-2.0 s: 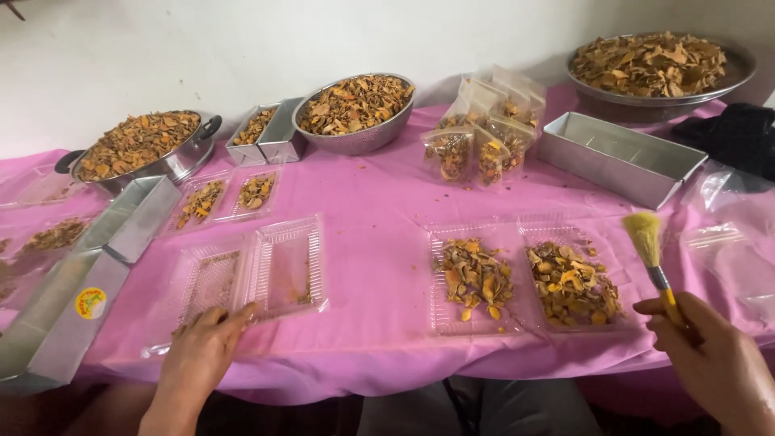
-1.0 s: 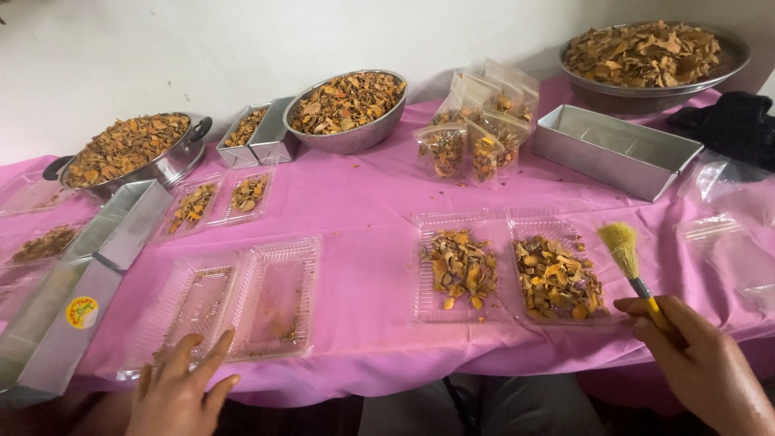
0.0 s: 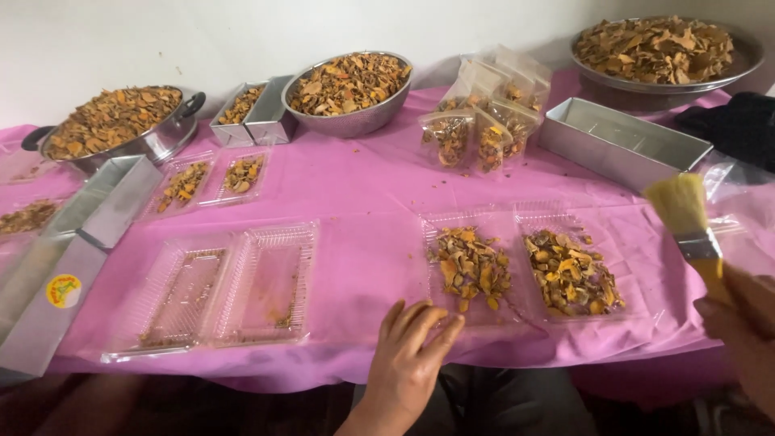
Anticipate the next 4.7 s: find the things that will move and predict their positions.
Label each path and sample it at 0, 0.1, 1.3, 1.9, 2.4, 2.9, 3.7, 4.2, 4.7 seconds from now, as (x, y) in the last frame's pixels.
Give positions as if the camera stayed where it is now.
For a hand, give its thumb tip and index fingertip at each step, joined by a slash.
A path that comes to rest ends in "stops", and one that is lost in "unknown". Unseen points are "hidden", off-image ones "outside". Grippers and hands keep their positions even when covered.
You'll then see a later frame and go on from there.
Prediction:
yellow-handled paintbrush: (702, 252) (671, 251) (492, 232) (540, 228) (531, 224) (567, 216) (574, 246) (574, 250) (559, 205)
left hand: (446, 340)/(459, 320) (442, 331)/(453, 323) (446, 327)/(453, 326) (463, 332)/(469, 333) (456, 326)/(475, 327) (462, 338)/(472, 323) (490, 210)/(492, 209) (480, 221)/(479, 215) (491, 221)/(483, 211)
right hand: (707, 303)/(714, 262) (699, 315)/(715, 232) (496, 215)/(501, 247) (543, 213)/(545, 237) (541, 218)/(537, 218) (585, 211)/(575, 213) (592, 243)/(579, 239) (593, 246)/(580, 242) (577, 198)/(565, 197)

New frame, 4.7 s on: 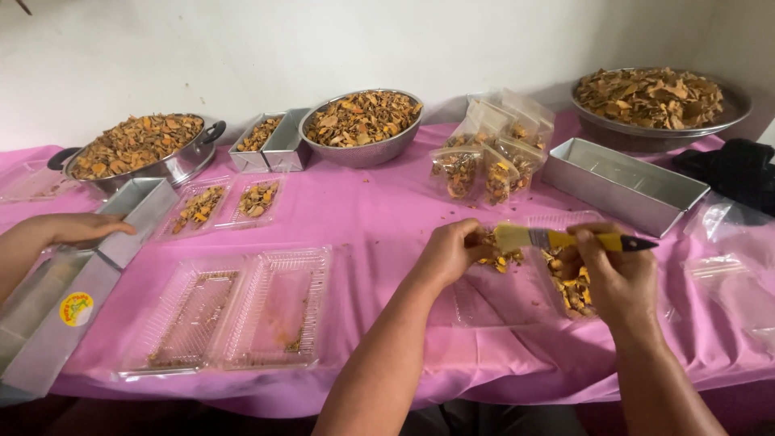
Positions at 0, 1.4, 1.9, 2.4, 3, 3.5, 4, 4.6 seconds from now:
yellow-handled paintbrush: (566, 240) (590, 212) (586, 216) (580, 218) (538, 230) (593, 213) (589, 216) (584, 217)
oval dried turmeric slice: (482, 249) (508, 303) (522, 305) stops
broad tan dried slice: hidden hidden hidden hidden (454, 231) (483, 231) (501, 297) (501, 297)
left hand: (499, 253)/(491, 242) (508, 301)/(510, 295) (468, 261)/(472, 246) (461, 238)/(477, 207) (466, 227)/(453, 204) (487, 233)/(491, 213) (480, 251)/(499, 237) (470, 247)/(493, 235)
right hand: (583, 233)/(571, 232) (610, 203)/(592, 217) (604, 205)/(590, 219) (595, 208)/(583, 218) (543, 228)/(538, 222) (616, 206)/(603, 213) (609, 208)/(598, 218) (604, 208)/(595, 219)

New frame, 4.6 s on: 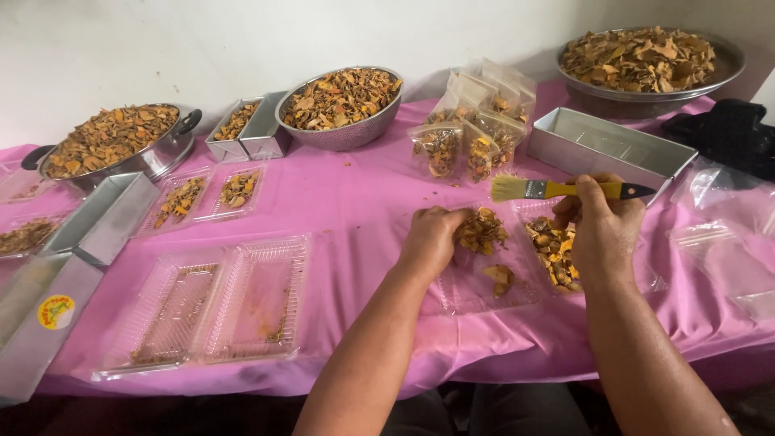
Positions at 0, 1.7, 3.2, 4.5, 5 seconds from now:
yellow-handled paintbrush: (563, 190) (528, 285) (504, 151) (525, 146) (517, 150)
left hand: (452, 227)/(475, 213) (435, 287)/(438, 239) (427, 195)/(421, 171) (435, 235)/(442, 226) (427, 222)/(434, 222)
right hand: (583, 180)/(574, 192) (573, 291)/(564, 272) (519, 139)/(506, 153) (537, 121)/(532, 141) (526, 127)/(518, 145)

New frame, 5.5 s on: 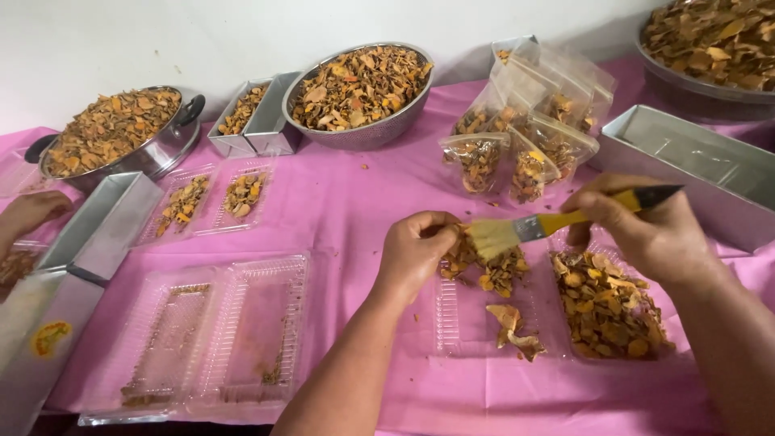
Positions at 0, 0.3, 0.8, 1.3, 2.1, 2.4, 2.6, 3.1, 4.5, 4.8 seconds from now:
yellow-handled paintbrush: (563, 220) (578, 192) (555, 239) (549, 220) (554, 215) (553, 217) (553, 217) (554, 210) (562, 199) (561, 206)
small orange dried slice: (458, 233) (483, 246) (478, 235) (480, 290) (455, 308) stops
left hand: (454, 235)/(463, 225) (474, 250)/(481, 244) (467, 237)/(471, 228) (477, 286)/(495, 289) (441, 285)/(450, 284) (448, 285)/(454, 275) (448, 290)/(454, 280) (462, 242)/(468, 229) (451, 215)/(451, 206) (455, 219)/(455, 209)
right hand: (577, 203)/(565, 213) (590, 172)/(576, 184) (562, 214)/(557, 230) (557, 201)/(551, 210) (564, 193)/(557, 209) (562, 198)/(557, 207) (561, 200)/(556, 208) (569, 201)/(558, 208) (576, 193)/(561, 197) (568, 193)/(558, 200)

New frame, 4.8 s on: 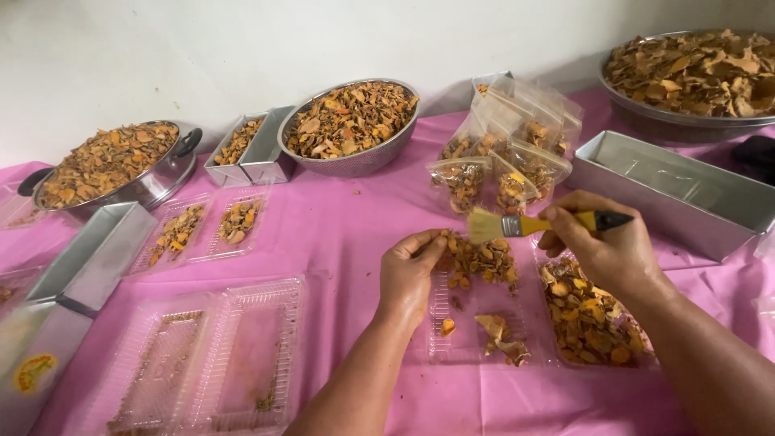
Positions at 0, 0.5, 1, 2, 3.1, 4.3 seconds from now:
yellow-handled paintbrush: (541, 224) (544, 219) (538, 236) (563, 207) (566, 209) (551, 217)
left hand: (445, 240)/(444, 231) (450, 241)/(450, 232) (445, 237)/(448, 229) (463, 331)/(500, 332) (466, 327)/(471, 325) (501, 333)/(504, 329)
right hand: (547, 212)/(539, 219) (556, 212)/(543, 215) (555, 218)/(545, 228) (576, 187)/(566, 202) (577, 189)/(566, 203) (558, 200)/(550, 210)

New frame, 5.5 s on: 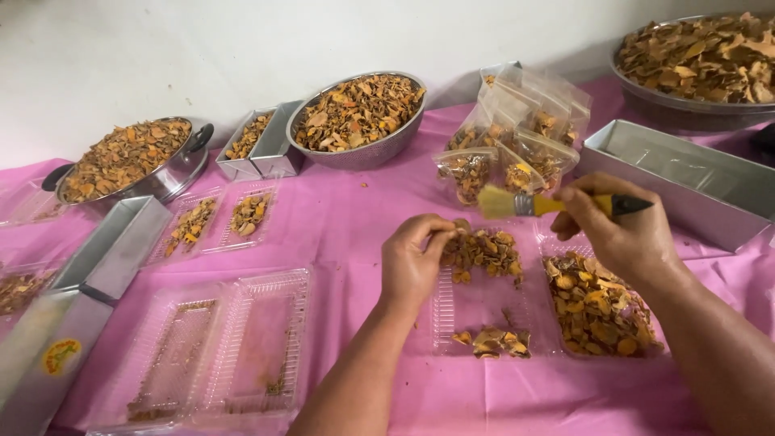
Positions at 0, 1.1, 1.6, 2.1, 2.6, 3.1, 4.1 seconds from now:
yellow-handled paintbrush: (555, 205) (567, 195) (564, 198) (546, 217) (546, 231) (558, 213) (555, 219)
left hand: (453, 234)/(454, 228) (473, 274)/(485, 250) (469, 273)/(479, 269) (466, 250)/(470, 237) (462, 237)/(462, 229) (469, 244)/(473, 235) (462, 242)/(465, 233)
right hand: (562, 196)/(552, 202) (578, 175)/(565, 187) (572, 178)/(561, 192) (561, 207)/(550, 215) (559, 216)/(548, 224) (575, 200)/(563, 214) (562, 199)/(554, 212)

